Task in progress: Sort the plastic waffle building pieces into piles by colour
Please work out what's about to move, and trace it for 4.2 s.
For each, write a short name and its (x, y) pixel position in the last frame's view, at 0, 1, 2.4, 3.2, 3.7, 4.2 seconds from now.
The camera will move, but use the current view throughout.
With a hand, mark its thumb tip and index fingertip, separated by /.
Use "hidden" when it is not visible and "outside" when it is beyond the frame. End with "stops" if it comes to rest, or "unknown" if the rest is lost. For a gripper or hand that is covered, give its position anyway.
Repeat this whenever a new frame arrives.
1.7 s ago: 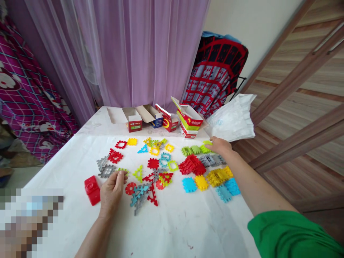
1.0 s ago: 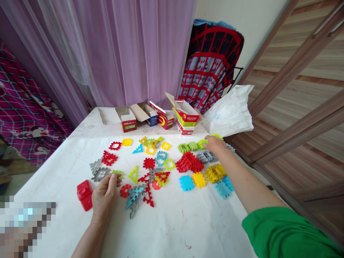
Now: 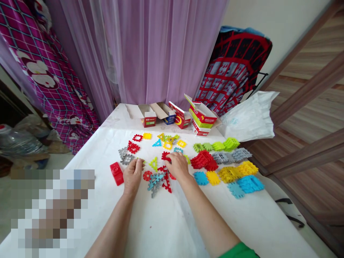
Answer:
solid red waffle square: (165, 156) (160, 153) (219, 163) (213, 161) stops
left hand: (141, 159)/(143, 163) (141, 159)/(144, 163) (140, 159)/(141, 161) (140, 159)/(141, 161) (144, 161)/(145, 164) (141, 154)/(140, 151)
right hand: (167, 161)/(166, 160) (166, 158)/(165, 155) (221, 169)/(226, 164) (218, 163)/(220, 163) (180, 166)/(178, 169) (177, 171)/(173, 174)

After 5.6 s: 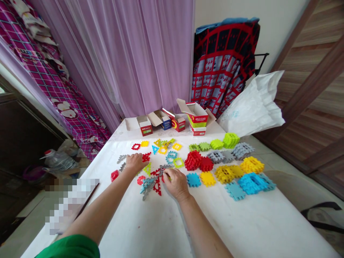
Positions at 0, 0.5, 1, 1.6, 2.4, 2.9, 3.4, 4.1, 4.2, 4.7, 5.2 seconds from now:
red open waffle square: (145, 158) (155, 168) (155, 168) (155, 171) (163, 164) (198, 152) (194, 154) stops
grey waffle triangle: (147, 193) (147, 193) (147, 193) (147, 193) (147, 193) (147, 193) (147, 193) (147, 193) (147, 193) (147, 193) (149, 174)
left hand: (149, 161)/(142, 159) (146, 166)/(157, 154) (137, 170)/(139, 165) (137, 170)/(139, 165) (137, 170)/(140, 165) (137, 170)/(140, 165) (137, 170)/(140, 166) (137, 170)/(141, 166) (137, 170)/(141, 167) (137, 171)/(141, 167) (136, 173)/(138, 168)
right hand: (166, 173)/(164, 175) (170, 170)/(166, 170) (158, 171)/(152, 162) (157, 169)/(156, 165) (163, 172)/(158, 157) (202, 158)/(191, 146) (201, 159)/(187, 149) (171, 169)/(165, 165) (164, 179)/(159, 172) (159, 177)/(157, 172) (152, 176)/(151, 174)

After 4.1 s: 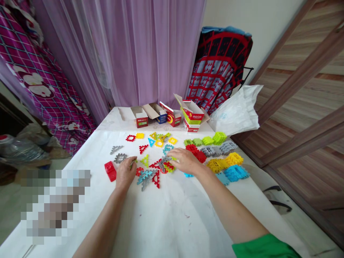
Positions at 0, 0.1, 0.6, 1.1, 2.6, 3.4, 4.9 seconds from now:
lime green waffle frame: (133, 163) (133, 163) (134, 164) (133, 162) (137, 156) stops
grey waffle triangle: (145, 184) (145, 184) (145, 184) (147, 165) (149, 158) stops
red waffle triangle: (156, 179) (156, 179) (156, 179) (155, 176) (156, 157) stops
left hand: (134, 162)/(137, 159) (134, 162)/(137, 159) (134, 163)/(138, 160) (133, 165)/(135, 160) (151, 170)/(151, 159) (125, 145)/(128, 141) (106, 159)/(106, 153)
right hand: (171, 161)/(165, 157) (163, 170)/(158, 164) (158, 169)/(155, 164) (152, 167)/(150, 166) (162, 165)/(159, 165) stops

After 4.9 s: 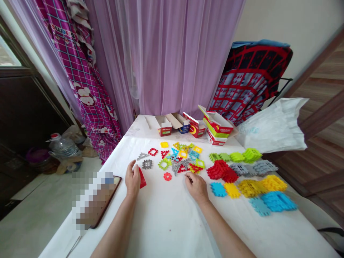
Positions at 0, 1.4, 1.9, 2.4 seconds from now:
red waffle frame with round hole: (153, 152) (192, 150) (225, 162) (226, 162)
left hand: (137, 164)/(136, 158) (139, 152)/(142, 152) stops
right hand: (188, 177)/(185, 177) (192, 158)/(189, 144) (231, 166)/(223, 158) (233, 165)/(221, 157)

